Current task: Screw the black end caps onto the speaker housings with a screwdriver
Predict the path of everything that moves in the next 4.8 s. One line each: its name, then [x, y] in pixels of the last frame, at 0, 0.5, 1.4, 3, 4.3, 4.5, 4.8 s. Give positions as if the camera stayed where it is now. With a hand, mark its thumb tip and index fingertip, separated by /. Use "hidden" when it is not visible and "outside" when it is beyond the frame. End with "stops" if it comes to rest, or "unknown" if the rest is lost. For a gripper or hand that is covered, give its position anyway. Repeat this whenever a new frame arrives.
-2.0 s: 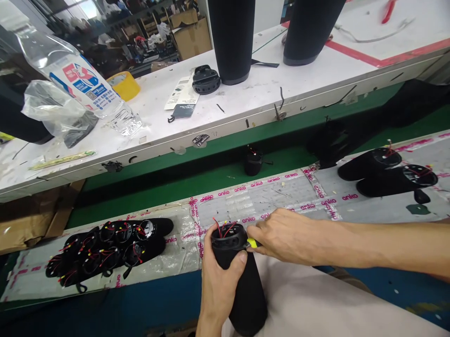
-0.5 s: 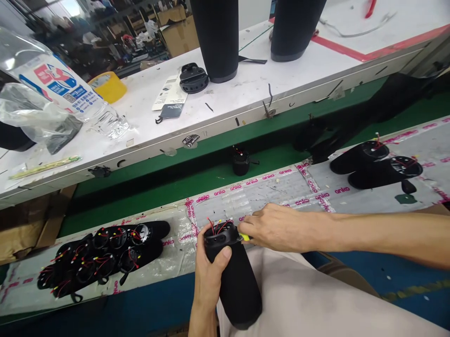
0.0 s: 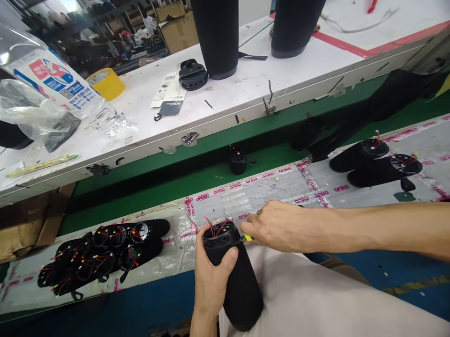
yellow and black utility knife: [249, 238] [244, 236] [252, 228] [245, 233] [243, 239] stops
left hand: [233, 244]/[212, 225] [228, 245]/[209, 225] [228, 240]/[216, 217] [224, 249]/[216, 222] [235, 247]/[217, 230] [225, 249]/[211, 227] [211, 254]/[211, 223]
right hand: [251, 235]/[253, 234] [243, 240]/[248, 233] [258, 214]/[254, 218] [245, 237]/[245, 232] [247, 239]/[250, 239] [242, 242]/[250, 238] [238, 243]/[242, 237]

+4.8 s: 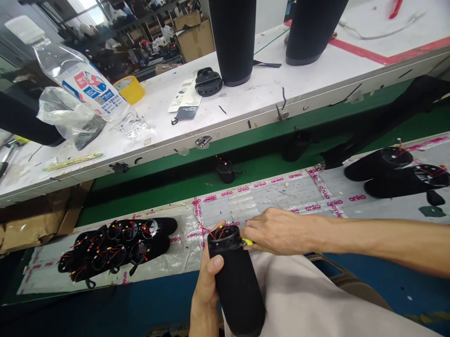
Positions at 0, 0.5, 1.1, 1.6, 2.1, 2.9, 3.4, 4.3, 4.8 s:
left hand: [220, 253]/[219, 223] [222, 255]/[212, 227] [233, 256]/[211, 231] [234, 255]/[210, 232] [236, 256]/[212, 228] [224, 255]/[205, 227] [230, 255]/[210, 230] [222, 253]/[212, 228] [225, 254]/[206, 231]
right hand: [246, 245]/[250, 239] [243, 251]/[252, 243] [248, 246]/[253, 244] [258, 236]/[254, 242] [248, 244]/[253, 241] [242, 253]/[251, 245] [249, 244]/[253, 245] [241, 249]/[244, 239] [238, 250]/[247, 243]

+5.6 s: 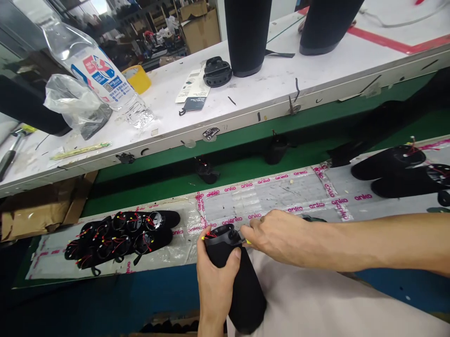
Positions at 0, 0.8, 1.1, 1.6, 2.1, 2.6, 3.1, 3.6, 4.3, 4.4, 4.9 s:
yellow and black utility knife: [248, 242] [246, 238] [253, 222] [246, 211] [193, 182] [217, 169] [250, 210] [255, 232] stops
black cylindrical speaker housing: [238, 277] [239, 277] [233, 275] [217, 239] [198, 211] stops
black cylindrical speaker housing: [207, 172] [207, 172] [207, 172] [207, 172] [184, 177] [209, 179] [236, 252] [236, 263] [239, 265] stops
left hand: [233, 246]/[210, 228] [229, 244]/[213, 227] [205, 240]/[210, 228] [212, 230]/[193, 220] [201, 212]/[186, 206] [200, 218]/[183, 214] [232, 236]/[222, 203] [230, 245]/[215, 212] [240, 243]/[220, 212] stops
right hand: [264, 237]/[256, 241] [245, 242]/[250, 238] [245, 227]/[245, 227] [236, 218]/[245, 219] [195, 183]/[191, 180] [216, 175]/[215, 171] [244, 238]/[239, 222] [254, 236]/[256, 234] [250, 234]/[259, 227] stops

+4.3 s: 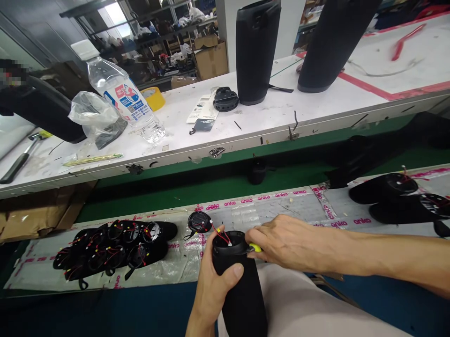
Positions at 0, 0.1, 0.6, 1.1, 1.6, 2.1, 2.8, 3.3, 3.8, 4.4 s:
yellow and black utility knife: [256, 248] [257, 247] [258, 249] [256, 243] [253, 252] [255, 257] [256, 256] [251, 255] stops
left hand: [241, 263]/[222, 228] [242, 263]/[223, 228] [243, 261]/[222, 230] [231, 255]/[222, 231] [235, 254]/[221, 231] [237, 255]/[219, 233] [238, 256]/[217, 234] [238, 255]/[217, 236] [236, 253]/[215, 235] [238, 251]/[218, 234]
right hand: [251, 254]/[260, 246] [251, 254]/[261, 246] [253, 251]/[261, 246] [249, 250]/[254, 246] [249, 255]/[257, 249] [254, 254]/[258, 252] [263, 247]/[262, 252] [261, 247]/[260, 250] [262, 246]/[257, 250] [270, 248]/[259, 249]

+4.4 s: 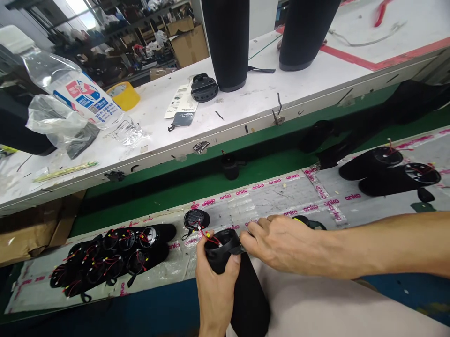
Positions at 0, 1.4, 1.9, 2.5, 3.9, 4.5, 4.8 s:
yellow and black utility knife: [245, 249] [243, 243] [249, 227] [250, 242] [259, 221] [258, 252] [265, 260]
black cylindrical speaker housing: [240, 284] [241, 284] [238, 277] [239, 282] [239, 282] [242, 278] [248, 277]
left hand: [233, 248]/[213, 233] [232, 245]/[214, 231] [215, 252]/[211, 231] [232, 253]/[218, 230] [224, 251]/[211, 232] [228, 255]/[210, 233] unknown
right hand: [265, 239]/[255, 242] [243, 241]/[248, 237] [241, 233]/[236, 226] [247, 244]/[254, 241] [243, 228]/[244, 228] [239, 257]/[232, 235] [249, 250]/[235, 244]

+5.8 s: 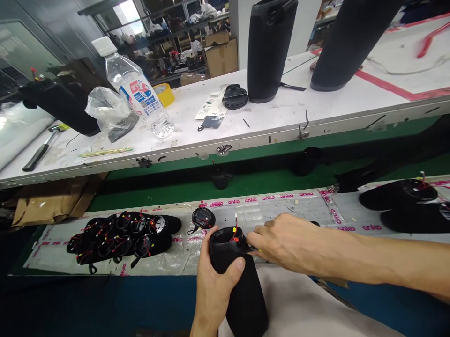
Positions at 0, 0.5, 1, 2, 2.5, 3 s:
yellow and black utility knife: [255, 250] [257, 211] [220, 177] [259, 212] [264, 245] [261, 248]
black cylindrical speaker housing: [240, 281] [214, 271] [188, 250] [189, 239] stops
black cylindrical speaker housing: [220, 176] [220, 176] [210, 177] [229, 244] [240, 270] [240, 273]
left hand: [239, 254]/[217, 228] [207, 254]/[188, 241] [194, 245]/[175, 248] [228, 239]/[229, 208] [241, 251]/[227, 224] [245, 252]/[222, 227]
right hand: [258, 248]/[263, 250] [247, 216]/[247, 216] [220, 180]/[217, 177] [247, 227]/[248, 217] [265, 246]/[263, 244] [268, 242]/[269, 249]

